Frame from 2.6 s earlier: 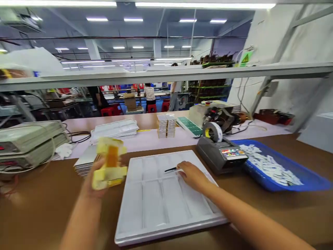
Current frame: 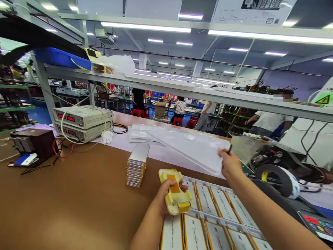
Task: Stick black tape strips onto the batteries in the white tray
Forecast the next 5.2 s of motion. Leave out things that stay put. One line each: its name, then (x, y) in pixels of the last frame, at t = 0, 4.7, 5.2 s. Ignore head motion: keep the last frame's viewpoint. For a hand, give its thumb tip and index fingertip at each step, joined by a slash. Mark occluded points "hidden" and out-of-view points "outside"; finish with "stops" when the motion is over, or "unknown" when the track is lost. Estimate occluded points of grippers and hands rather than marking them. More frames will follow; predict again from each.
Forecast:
small black pick tool with yellow end: hidden (248, 81) (235, 83)
empty white plastic tray: hidden (227, 87) (214, 88)

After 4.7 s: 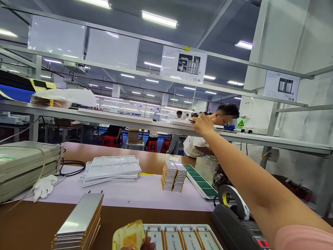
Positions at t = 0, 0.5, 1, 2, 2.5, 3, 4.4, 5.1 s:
small black pick tool with yellow end: (192, 122) (186, 121) (191, 123) outside outside outside outside outside
empty white plastic tray: (182, 123) (174, 123) (180, 122) (196, 121) stops
right hand: (192, 122)/(193, 121) (182, 122)/(183, 122) (189, 126)/(187, 123) outside outside outside outside (291, 249)/(284, 235)

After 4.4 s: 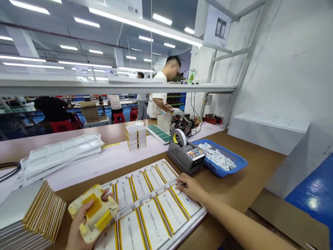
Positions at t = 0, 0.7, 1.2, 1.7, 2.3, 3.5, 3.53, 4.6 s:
small black pick tool with yellow end: (183, 183) (202, 156) (210, 162) (165, 207) (206, 155) (149, 217) (149, 217) (205, 157)
black tape strip: (181, 191) (187, 199) stops
black tape strip: hidden hidden (200, 162) (170, 213) (170, 208) stops
right hand: (179, 188)/(177, 182) (199, 155)/(199, 149) (203, 160)/(209, 156) (171, 215)/(159, 201) (202, 155)/(199, 151) (155, 235)/(152, 216) (154, 236)/(151, 215) (203, 158)/(203, 154)

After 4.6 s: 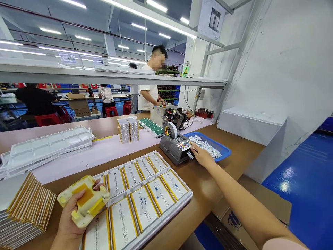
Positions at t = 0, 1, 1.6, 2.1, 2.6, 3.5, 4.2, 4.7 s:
yellow plastic battery jig: (84, 199) (86, 202) (84, 199) (83, 200) (86, 202) (82, 208) stops
small black pick tool with yellow end: (194, 149) (123, 209) (168, 171) (194, 150) (171, 170) (102, 231) (108, 218) (108, 218)
black tape strip: (190, 155) (125, 224) (123, 227) stops
black tape strip: hidden hidden hidden (189, 155) (167, 167) (101, 248) stops
left hand: (91, 193)/(96, 180) (88, 195)/(97, 184) (90, 193)/(94, 181) (91, 192)/(95, 181) (88, 196)/(94, 185) (78, 201)/(85, 191) (80, 199)/(85, 192) (80, 198)/(85, 190)
right hand: (192, 150)/(192, 146) (120, 235)/(121, 205) (180, 153)/(176, 148) (192, 149)/(191, 146) (166, 168)/(169, 170) (96, 249)/(100, 224) (101, 235)/(105, 228) (101, 234)/(107, 226)

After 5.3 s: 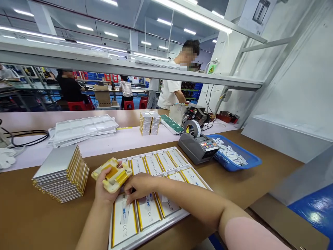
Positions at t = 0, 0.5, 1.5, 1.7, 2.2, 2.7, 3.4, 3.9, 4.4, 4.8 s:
small black pick tool with yellow end: (132, 190) (141, 189) (160, 187) (167, 177) (170, 185) (183, 171) (195, 166) (210, 164) (227, 161) (220, 180)
white tape backing papers: (125, 210) (134, 212) (163, 201) (165, 192) (170, 203) (182, 185) (196, 178) (227, 174) hidden hidden
right hand: (127, 206)/(133, 197) (134, 208)/(139, 202) (157, 201)/(159, 194) (165, 188)/(168, 182) (171, 197)/(171, 191) (181, 183)/(182, 178) (195, 176)/(196, 172) (225, 167)/(219, 163) (222, 157)/(228, 163) (214, 176)/(219, 182)

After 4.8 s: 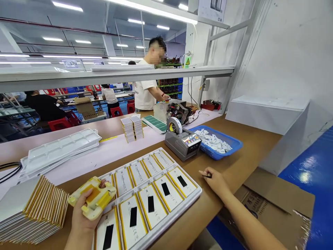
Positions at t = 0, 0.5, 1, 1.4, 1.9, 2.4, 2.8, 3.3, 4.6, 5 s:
yellow plastic battery jig: (92, 196) (91, 199) (99, 199) (101, 199) (95, 206) (100, 204) (101, 204) (102, 206) (103, 194) (99, 202)
black tape strip: (182, 181) (182, 181) (182, 181) (151, 170) (93, 201) (100, 199) (100, 198) (101, 199) (102, 187) (96, 197)
silver battery with yellow edges: (182, 181) (182, 181) (179, 183) (151, 170) (94, 200) (100, 198) (101, 197) (102, 198) (103, 187) (97, 197)
silver battery with yellow edges: (163, 159) (163, 159) (163, 159) (163, 159) (163, 159) (163, 159) (163, 159) (163, 159) (162, 166) (164, 167)
left hand: (97, 192)/(96, 181) (96, 195)/(96, 182) (102, 190)/(109, 184) (88, 190)/(107, 185) (78, 196)/(100, 186) (80, 194)/(106, 182) (82, 193)/(107, 183) (84, 193)/(109, 186) (88, 181)/(111, 177) (82, 188)/(106, 182)
right hand: (201, 173)/(207, 178) (187, 170)/(189, 172) (178, 172)/(181, 175) (152, 168)/(153, 170) (124, 172)/(128, 166) (169, 154)/(170, 153) (167, 153)/(169, 154) (170, 159)/(172, 160) (167, 160)/(166, 160) (160, 164)/(162, 164)

